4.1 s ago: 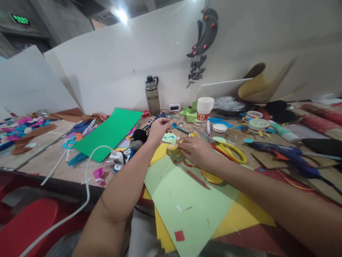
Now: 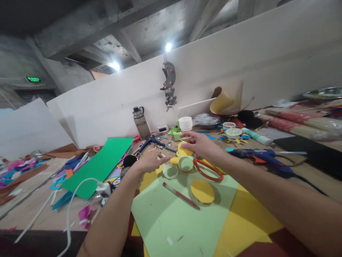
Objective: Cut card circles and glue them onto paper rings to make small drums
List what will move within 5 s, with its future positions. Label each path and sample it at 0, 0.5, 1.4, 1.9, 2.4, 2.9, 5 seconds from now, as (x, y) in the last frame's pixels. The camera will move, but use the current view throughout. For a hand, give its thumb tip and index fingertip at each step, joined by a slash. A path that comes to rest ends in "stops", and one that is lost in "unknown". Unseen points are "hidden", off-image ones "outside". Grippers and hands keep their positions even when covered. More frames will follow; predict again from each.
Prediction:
small yellow card circle: (184, 150) (182, 155) (176, 159) (180, 158) (181, 158) (181, 158) (170, 149)
small blue paper strip: hidden (169, 149) (176, 149) (180, 149) (181, 148) (181, 151) (162, 142)
dark blue hot glue gun: (267, 157) (267, 157) (267, 157) (267, 157) (267, 157) (267, 157) (252, 127)
left hand: (170, 157)/(162, 161) (171, 149)/(171, 147) (178, 150)/(173, 149) (181, 153)/(178, 148) (181, 153)/(178, 148) (181, 153)/(178, 153) (165, 145)/(164, 147)
right hand: (180, 144)/(180, 140) (181, 151)/(177, 146) (176, 149)/(178, 151) (180, 144)/(182, 148) (178, 147)/(182, 148) (182, 148)/(183, 148) (242, 148)/(248, 141)

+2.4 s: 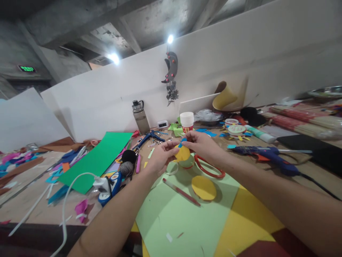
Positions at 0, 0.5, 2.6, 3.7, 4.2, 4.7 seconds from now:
small yellow card circle: (182, 153) (182, 153) (170, 145) (167, 144) (172, 145) (171, 144)
small blue paper strip: (182, 143) (182, 146) (163, 137) (160, 136) (165, 137) (164, 137)
dark blue hot glue gun: (273, 156) (273, 156) (258, 123) (198, 137) stops
left hand: (182, 148)/(179, 143) (182, 149)/(179, 148) (165, 140)/(165, 143) (163, 141)/(162, 142) (167, 142)/(166, 142) (167, 141)/(165, 142)
right hand: (179, 142)/(183, 143) (183, 144)/(184, 144) (248, 144)/(254, 137) (193, 143)/(191, 139) stops

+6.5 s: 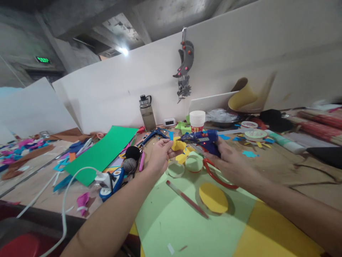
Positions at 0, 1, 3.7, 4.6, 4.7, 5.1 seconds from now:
small yellow card circle: (178, 146) (179, 145) (180, 144) (188, 151) stops
small blue paper strip: (172, 136) (171, 135) (174, 135) (192, 140) (192, 140) (191, 143)
dark blue hot glue gun: (209, 141) (210, 142) hidden (269, 160) stops
left hand: (174, 140)/(172, 141) (173, 140)/(172, 141) (176, 140)/(173, 140) (186, 146)/(186, 146) stops

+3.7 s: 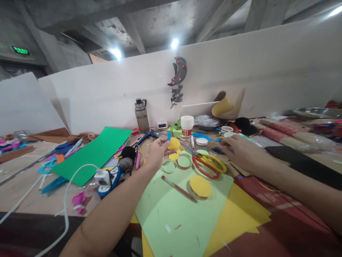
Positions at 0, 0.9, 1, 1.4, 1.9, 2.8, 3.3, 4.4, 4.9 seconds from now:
small yellow card circle: (174, 144) (181, 150) (180, 150) (180, 151) stops
small blue paper strip: (169, 136) (184, 140) (184, 140) (183, 143) (183, 143) (183, 144) stops
left hand: (171, 140)/(168, 141) (179, 145)/(179, 146) (179, 145)/(179, 146) (177, 145)/(178, 146) (179, 145)/(179, 147) stops

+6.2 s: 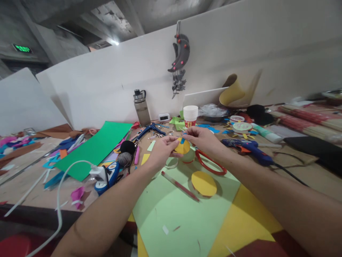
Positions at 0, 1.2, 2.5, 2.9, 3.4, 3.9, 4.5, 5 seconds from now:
small yellow card circle: (183, 147) (181, 146) (181, 145) (179, 144) (176, 141) (176, 147) (177, 145) (179, 144)
small blue paper strip: (183, 141) (183, 136) (180, 134) stops
pale green paper ring: (171, 162) (171, 162) (171, 162) (171, 162) (171, 162) (167, 159) (175, 151) (177, 150)
left hand: (183, 139)/(182, 140) (184, 140)/(180, 142) (182, 139)/(179, 140) (181, 139)/(182, 135) (171, 134)/(173, 142) (166, 158)/(161, 159) (178, 146)/(173, 142) (177, 139)/(175, 138)
right hand: (182, 135)/(185, 138) (180, 137)/(187, 142) (181, 134)/(182, 139) (179, 141)/(177, 138) (182, 139)/(184, 142) (184, 144)/(184, 146) (184, 142)/(184, 145) (188, 140)/(185, 143)

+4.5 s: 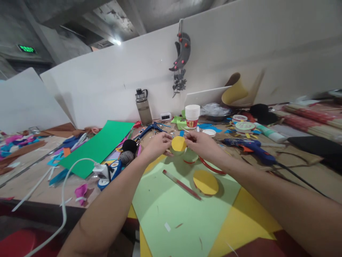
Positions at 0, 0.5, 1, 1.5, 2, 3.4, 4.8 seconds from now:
small yellow card circle: (178, 143) (181, 143) (181, 143) (181, 145) (181, 144) (173, 145) (168, 162)
small blue paper strip: (182, 133) (183, 132) (183, 132) (181, 133) (179, 133) (170, 135) (170, 153)
pale green paper ring: (177, 150) (179, 148) (180, 149) (180, 150) (180, 150) (172, 152) (165, 165)
left hand: (180, 145)/(174, 141) (179, 137)/(177, 137) (179, 139)/(182, 137) (185, 141)/(183, 139) (185, 139)/(181, 140) (173, 145)/(168, 143) (166, 161)/(165, 157)
right hand: (186, 141)/(186, 144) (190, 139)/(187, 141) (190, 139)/(189, 140) (185, 140)/(184, 138) (184, 140)/(183, 141) (180, 146)/(180, 143) (179, 143)/(175, 145)

